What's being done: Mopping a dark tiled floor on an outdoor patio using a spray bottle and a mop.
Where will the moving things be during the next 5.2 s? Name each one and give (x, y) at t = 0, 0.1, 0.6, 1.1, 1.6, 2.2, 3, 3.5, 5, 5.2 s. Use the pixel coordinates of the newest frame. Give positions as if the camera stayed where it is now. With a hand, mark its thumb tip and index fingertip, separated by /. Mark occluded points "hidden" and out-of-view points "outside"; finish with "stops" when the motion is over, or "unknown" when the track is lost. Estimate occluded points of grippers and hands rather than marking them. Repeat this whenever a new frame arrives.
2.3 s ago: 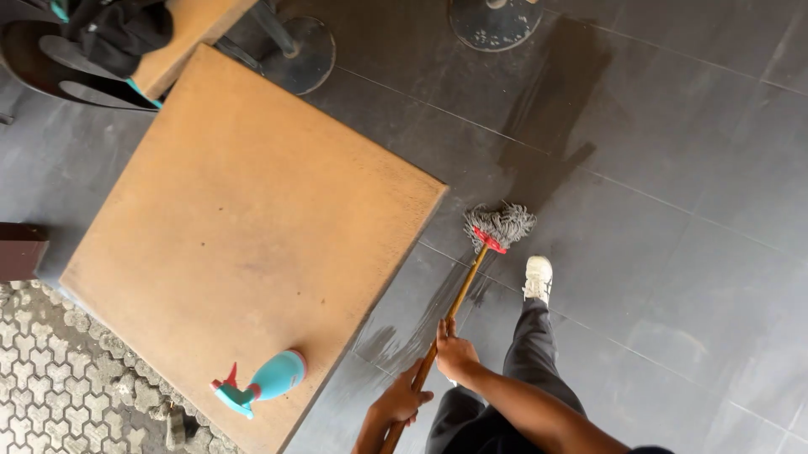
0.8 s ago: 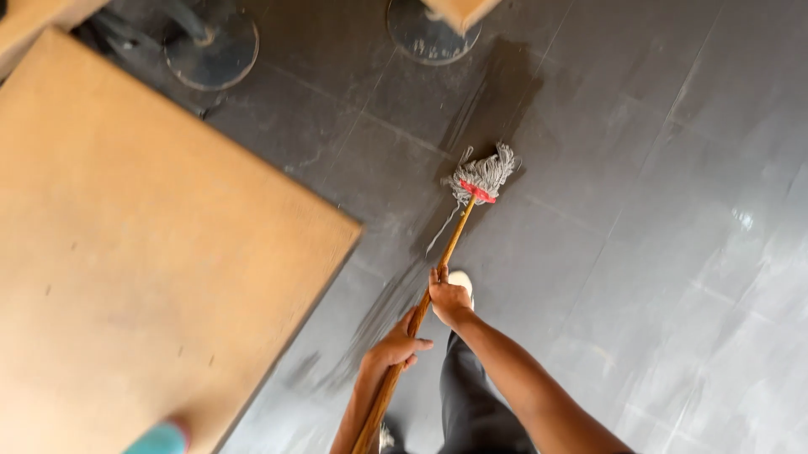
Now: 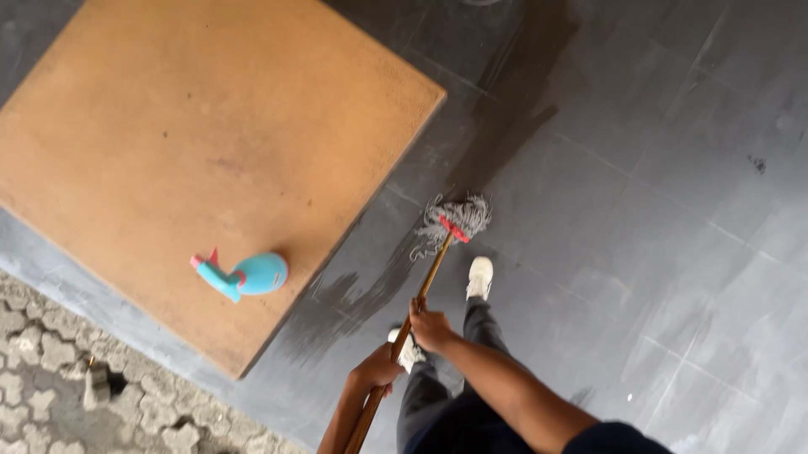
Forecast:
string mop with wooden handle: (432, 274) (435, 264) (455, 236) (478, 219) (456, 266) (384, 341) (505, 210) (485, 291) (567, 239) (564, 262)
left hand: (399, 372)/(398, 363) (399, 355)/(395, 344) (422, 328)/(419, 318) (459, 293)/(453, 280) (414, 365)/(410, 348) outside/(336, 435) (474, 280)/(474, 273) (446, 385)/(450, 360) (546, 318)/(545, 311) (540, 351)/(542, 333)
right hand: (417, 323)/(416, 298) (418, 309)/(414, 286) (435, 281)/(437, 273) (477, 231)/(481, 234) (430, 325)/(427, 302) (348, 397)/(359, 383) (484, 247)/(482, 231) (446, 330)/(457, 319) (539, 274)/(540, 269) (528, 300)/(532, 294)

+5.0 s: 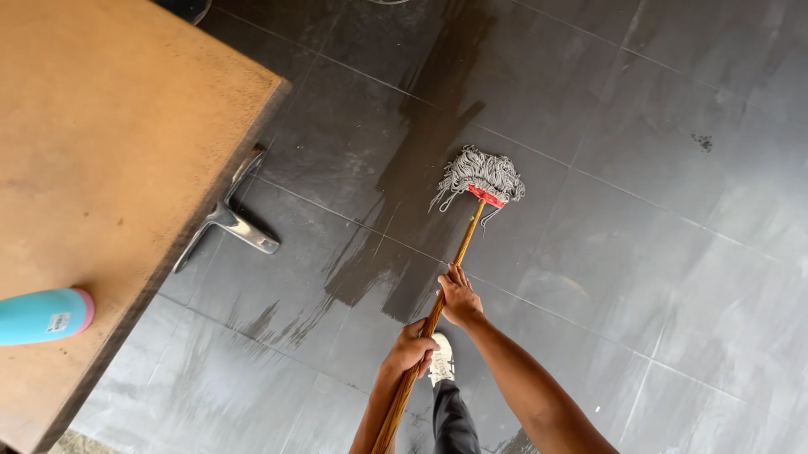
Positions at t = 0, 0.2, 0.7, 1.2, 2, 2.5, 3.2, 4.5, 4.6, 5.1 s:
string mop with wooden handle: (463, 247) (463, 275) outside outside (539, 336) outside outside (259, 419) (227, 434) (248, 339)
left hand: (436, 347)/(435, 338) (428, 390)/(434, 365) outside outside outside/(516, 437) outside outside outside outside outside/(205, 432)
right hand: (442, 291)/(444, 285) (433, 323)/(438, 316) outside outside (511, 381)/(509, 372) outside outside outside/(254, 435) outside (252, 397)/(252, 362)

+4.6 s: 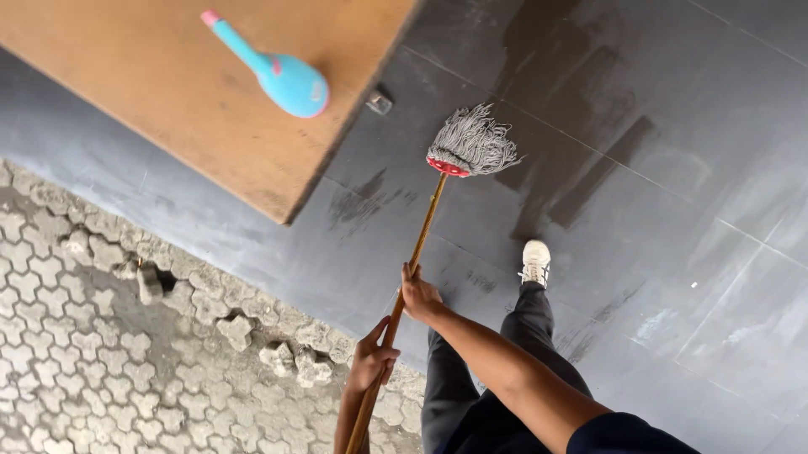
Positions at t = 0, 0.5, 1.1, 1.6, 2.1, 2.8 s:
string mop with wooden handle: (422, 236) (441, 150) outside outside (494, 130) (498, 96)
left hand: (395, 354)/(390, 317) (419, 254)/(416, 224) (516, 11)/outside (517, 34)/(502, 20) (480, 243)/(468, 211) (475, 222)/(471, 193)
right hand: (403, 294)/(409, 263) (431, 212)/(432, 181) (519, 2)/outside (522, 15)/outside (465, 200)/(473, 181) (475, 169)/(483, 164)

